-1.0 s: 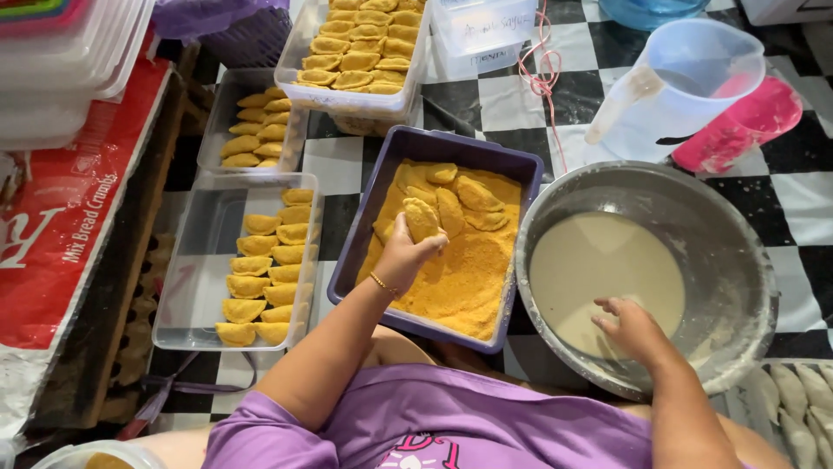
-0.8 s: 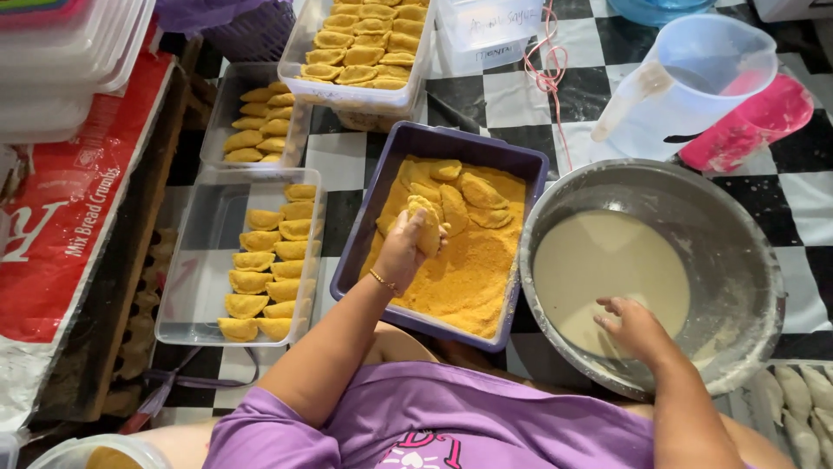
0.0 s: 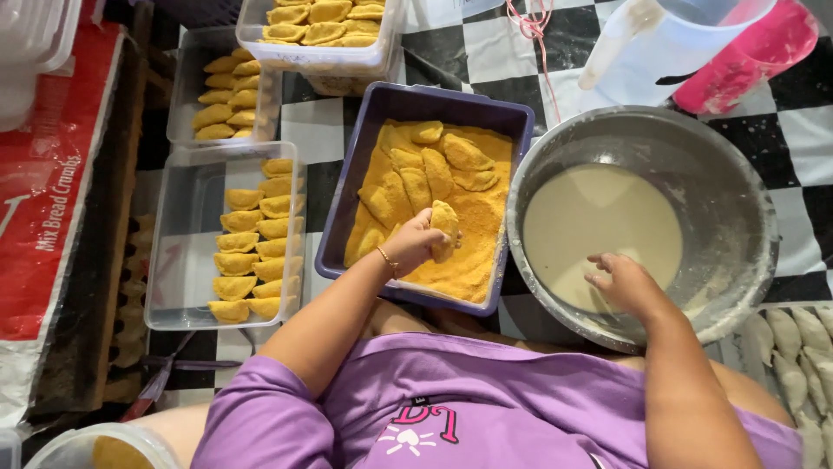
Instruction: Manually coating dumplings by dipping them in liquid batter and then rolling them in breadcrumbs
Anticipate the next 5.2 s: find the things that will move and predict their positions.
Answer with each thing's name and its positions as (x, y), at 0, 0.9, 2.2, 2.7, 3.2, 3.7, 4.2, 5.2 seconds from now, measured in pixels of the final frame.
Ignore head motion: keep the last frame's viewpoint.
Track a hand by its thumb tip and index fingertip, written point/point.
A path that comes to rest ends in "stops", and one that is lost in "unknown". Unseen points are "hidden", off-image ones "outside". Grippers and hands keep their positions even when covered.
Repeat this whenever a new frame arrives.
breadcrumb-coated dumpling: (444, 228) (461, 253) (435, 225) (444, 207) (439, 203) (435, 200) (433, 196) (442, 199)
left hand: (447, 237)/(449, 216) (453, 262)/(459, 250) (423, 202)/(435, 197) (430, 224)/(436, 174) (424, 224)/(430, 171) (423, 222)/(430, 169) (425, 220)/(426, 170) (436, 233)/(430, 171)
right hand: (592, 279)/(596, 268) (590, 278)/(593, 267) (604, 273)/(614, 249) (616, 256)/(620, 233) (486, 245)/(456, 216) (476, 241)/(440, 216) (552, 225)/(531, 193) (483, 239)/(437, 222)

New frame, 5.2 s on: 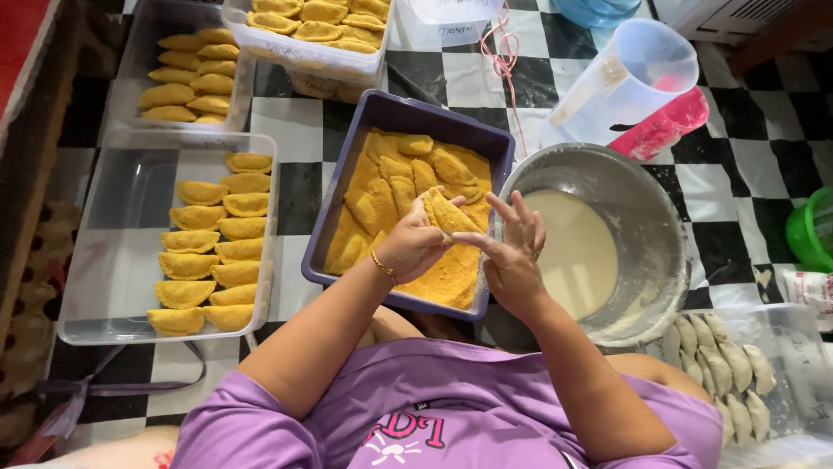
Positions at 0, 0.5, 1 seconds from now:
left hand: (443, 247)/(437, 187) (444, 221)/(448, 191) (442, 214)/(454, 193)
right hand: (495, 255)/(456, 235) (486, 241)/(451, 233) (510, 242)/(464, 231)

